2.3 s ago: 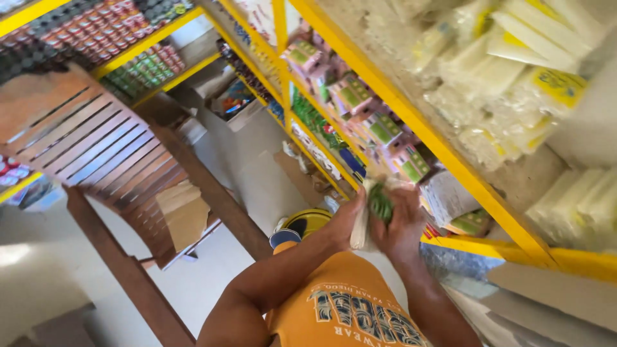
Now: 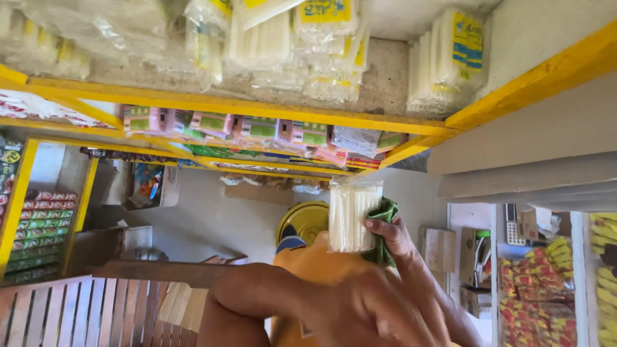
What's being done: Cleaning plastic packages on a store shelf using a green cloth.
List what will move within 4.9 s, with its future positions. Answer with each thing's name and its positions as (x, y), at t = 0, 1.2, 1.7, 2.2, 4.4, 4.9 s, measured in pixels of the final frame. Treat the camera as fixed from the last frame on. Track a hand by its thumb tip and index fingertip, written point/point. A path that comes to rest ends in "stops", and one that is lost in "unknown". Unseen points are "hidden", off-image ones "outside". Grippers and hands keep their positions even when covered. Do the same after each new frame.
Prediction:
clear plastic pack of white candles with yellow and blue label: (353, 217) (412, 219) (405, 203) (358, 176) (329, 205) (335, 231)
green cloth: (384, 229) (432, 239) (428, 225) (392, 196) (372, 238) (369, 181)
left hand: (397, 336)/(422, 323) (429, 138)/(427, 127) (394, 157)/(394, 163) (327, 165)/(358, 167) (344, 209)/(344, 188) (323, 199)/(352, 183)
right hand: (369, 222)/(368, 211) (420, 231)/(421, 226) (414, 214)/(416, 210) (380, 191)/(395, 168) (358, 247)/(360, 212) (361, 189)/(365, 172)

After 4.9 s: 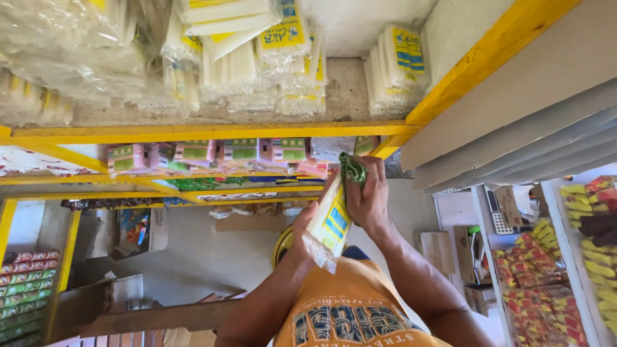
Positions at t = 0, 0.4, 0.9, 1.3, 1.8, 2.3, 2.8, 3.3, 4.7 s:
clear plastic pack of white candles with yellow and blue label: (328, 222) (319, 214) (320, 206) (307, 202) (313, 208) (320, 204) (326, 185) (325, 160) (316, 226)
green cloth: (353, 171) (327, 205) (322, 217) (321, 224) (342, 192) (344, 179) (350, 156) (347, 145) (320, 170)
left hand: (312, 193)/(337, 176) (305, 189)/(318, 202) (297, 183)/(321, 171) (279, 190)/(300, 159) (287, 195)/(308, 161) (293, 183)/(316, 155) (300, 159)/(327, 134) (300, 136)/(331, 113) (282, 197)/(324, 181)
right hand: (347, 179)/(348, 163) (326, 210)/(323, 191) (325, 220)/(318, 202) (323, 227)/(319, 208) (337, 197)/(340, 183) (339, 188)/(340, 172) (346, 166)/(346, 145) (344, 151)/(343, 131) (314, 189)/(314, 154)

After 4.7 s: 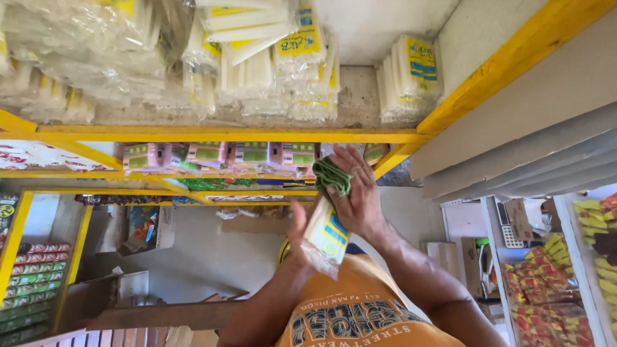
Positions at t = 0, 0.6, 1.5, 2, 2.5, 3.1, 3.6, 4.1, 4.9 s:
clear plastic pack of white candles with yellow and blue label: (326, 232) (315, 231) (321, 234) (337, 189) (335, 191) (318, 195) (316, 190) (312, 189) (327, 205)
green cloth: (332, 177) (331, 188) (356, 206) (372, 227) (326, 233) (316, 233) (318, 230) (321, 225) (360, 177)
left hand: (293, 203)/(335, 189) (275, 203)/(321, 190) (293, 187)/(320, 184) (293, 196)/(319, 188) (302, 202)/(333, 206) (286, 190)/(322, 191) (287, 184)/(311, 181) (288, 194)/(310, 174) (312, 213)/(320, 184)
right hand: (325, 196)/(325, 162) (328, 204)/(328, 174) (338, 201)/(339, 198) (363, 231)/(369, 218) (316, 262)/(318, 216) (316, 256)/(306, 222) (318, 249)/(311, 216) (320, 236)/(317, 206) (348, 185)/(348, 173)

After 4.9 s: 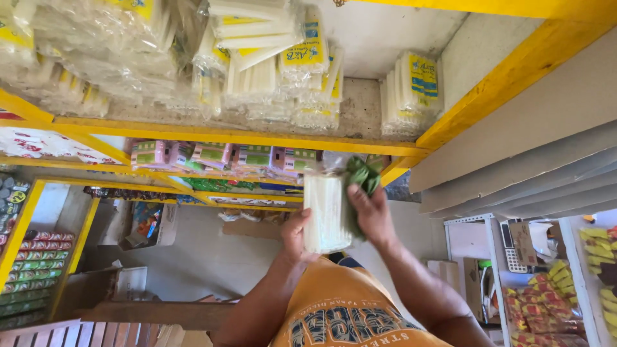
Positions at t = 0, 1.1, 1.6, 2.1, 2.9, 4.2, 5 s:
clear plastic pack of white candles with yellow and blue label: (326, 210) (322, 203) (331, 198) (307, 191) (321, 200) (304, 210) (298, 193)
green cloth: (361, 185) (357, 229) (369, 223) (332, 236) (371, 212) (348, 225) (316, 225)
left hand: (311, 216)/(321, 189) (313, 199)/(312, 197) (308, 197)/(302, 176) (281, 212)/(317, 184) (307, 202)/(315, 188) (307, 202)/(303, 199) (275, 196)/(288, 183)
right hand: (349, 191)/(350, 180) (342, 233)/(344, 228) (352, 227)/(355, 219) (323, 248)/(326, 212) (366, 204)/(364, 215) (330, 216)/(334, 217) (317, 232)/(317, 217)

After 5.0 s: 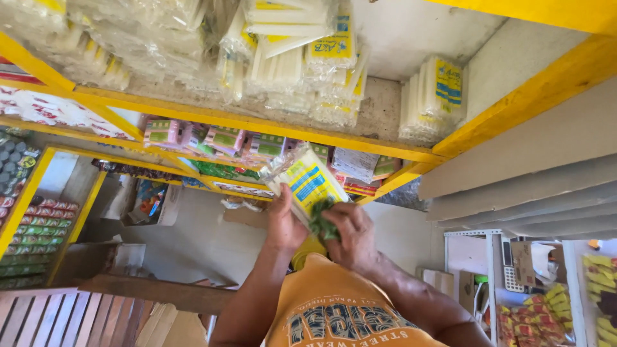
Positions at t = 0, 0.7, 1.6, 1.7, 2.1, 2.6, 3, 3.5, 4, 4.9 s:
clear plastic pack of white candles with yellow and blue label: (308, 186) (324, 212) (327, 219) (326, 221) (320, 218) (332, 212) (334, 224) (341, 225) (346, 223) (334, 204)
green cloth: (324, 220) (338, 187) (330, 202) (329, 198) (321, 203) (358, 199) (357, 207) (366, 205) (382, 205) (335, 234)
left hand: (285, 187)/(298, 175) (320, 189)/(331, 186) (299, 193)/(337, 185) (294, 194)/(335, 185) (293, 197)/(330, 183) (314, 194)/(338, 182) (322, 199)/(351, 206) (322, 202)/(353, 199) (323, 196)/(342, 194) (315, 191)/(327, 174)
right hand: (324, 226)/(325, 211) (338, 193)/(337, 180) (328, 209)/(329, 194) (325, 207)/(327, 191) (319, 207)/(323, 191) (351, 194)/(359, 184) (350, 201)/(355, 191) (360, 200)/(364, 192) (382, 190)/(385, 191) (335, 243)/(334, 209)

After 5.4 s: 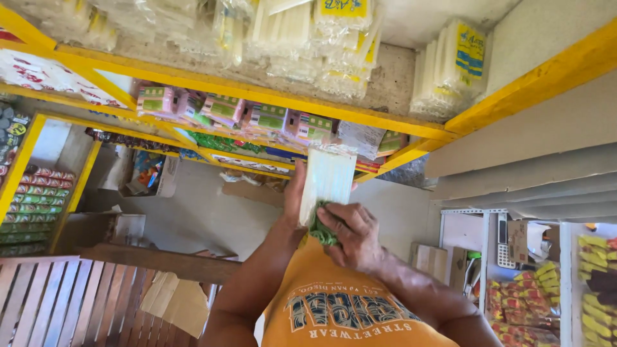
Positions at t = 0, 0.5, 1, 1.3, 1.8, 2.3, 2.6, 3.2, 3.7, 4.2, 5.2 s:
clear plastic pack of white candles with yellow and blue label: (327, 185) (330, 184) (314, 205) (313, 183) (312, 194) (332, 195) (330, 191) (337, 197) (329, 165) (328, 180) (324, 182)
green cloth: (325, 227) (324, 206) (315, 177) (307, 208) (334, 175) (368, 167) (356, 208) (372, 179) (359, 203) (329, 194) (336, 198)
left hand: (294, 155)/(336, 161) (303, 163)/(336, 172) (293, 172)/(328, 178) (281, 171)/(312, 184) (273, 170)/(321, 173) (317, 183)/(335, 167) (319, 179)/(321, 157) (345, 192)/(338, 178) (323, 155)/(294, 139) (297, 162)/(328, 161) (309, 182)/(325, 168)
right hand: (323, 237)/(319, 207) (328, 220)/(318, 191) (314, 192)/(311, 162) (310, 215)/(304, 188) (328, 188)/(333, 160) (354, 162)/(357, 144) (348, 191)/(346, 195) (358, 171)/(362, 177) (340, 198)/(349, 203) (322, 209)/(322, 176) (333, 203)/(334, 177)

